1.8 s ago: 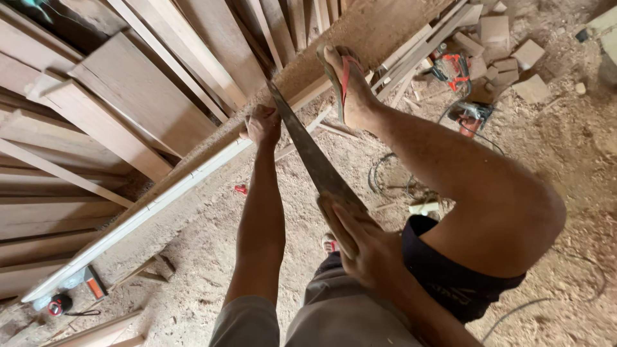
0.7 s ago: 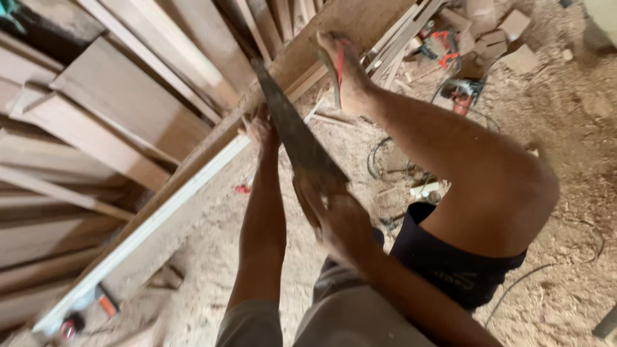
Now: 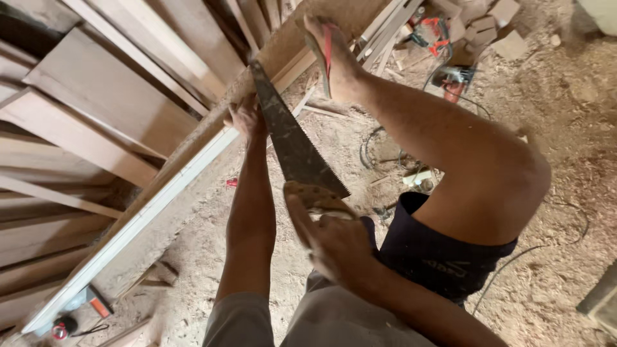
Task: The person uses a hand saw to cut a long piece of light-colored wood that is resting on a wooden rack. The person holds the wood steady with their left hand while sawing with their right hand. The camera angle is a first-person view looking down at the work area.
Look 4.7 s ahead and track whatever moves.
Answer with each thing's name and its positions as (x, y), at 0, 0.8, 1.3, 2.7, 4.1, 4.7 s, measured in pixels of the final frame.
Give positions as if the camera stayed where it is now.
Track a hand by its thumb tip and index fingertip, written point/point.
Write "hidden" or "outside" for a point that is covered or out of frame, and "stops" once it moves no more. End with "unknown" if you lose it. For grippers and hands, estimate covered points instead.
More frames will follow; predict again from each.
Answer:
hand saw with wooden handle: (300, 159) (275, 115) (303, 159) (331, 177) (374, 111) (374, 114)
long light-colored wood strip: (159, 191) (162, 189) (162, 197) (158, 199) (175, 177) (178, 172)
left hand: (258, 93)/(253, 88) (253, 101)/(252, 96) (257, 98)/(252, 97) (254, 110)/(251, 105) (292, 59)/(286, 71) (291, 58)/(284, 72)
right hand: (308, 244)/(299, 197) (288, 180)/(276, 147) (307, 246)/(295, 200) (349, 246)/(337, 218) (424, 155)/(429, 129) (424, 155)/(425, 129)

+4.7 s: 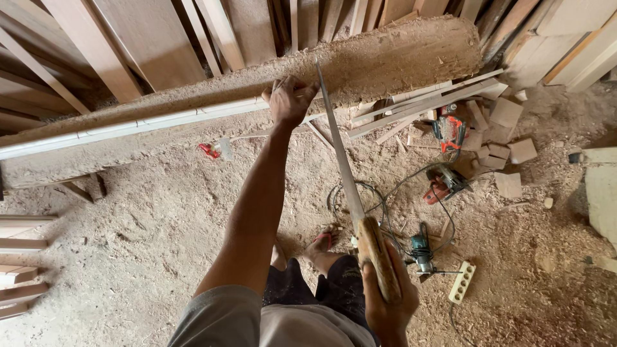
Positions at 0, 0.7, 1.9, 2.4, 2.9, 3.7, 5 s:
hand saw with wooden handle: (354, 198) (358, 187) (363, 158) (367, 170) (381, 170) (345, 129) (352, 123)
left hand: (319, 87)/(306, 92) (318, 89)/(303, 96) (310, 104)/(299, 93) (302, 104)/(292, 95) (296, 99)/(288, 90) (296, 98)/(293, 86) (307, 98)/(299, 90)
right hand: (371, 267)/(387, 243) (384, 251)/(383, 234) (406, 210)/(422, 186) (412, 225)/(425, 194) (431, 232)/(448, 201) (387, 178)/(399, 145) (390, 172)/(396, 154)

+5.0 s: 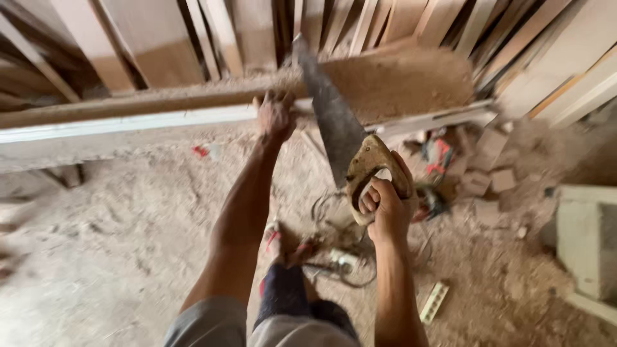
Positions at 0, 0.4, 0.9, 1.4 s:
hand saw with wooden handle: (342, 138) (347, 230) (474, 313) (473, 296)
long light-colored wood strip: (143, 121) (145, 123) (152, 135) (179, 180)
left hand: (302, 109)/(296, 100) (300, 105)/(292, 92) (286, 119)/(280, 98) (205, 178)/(185, 164)
right hand: (374, 189)/(381, 172) (376, 298)/(387, 268) (462, 345)/(488, 345) (487, 317)/(507, 312)

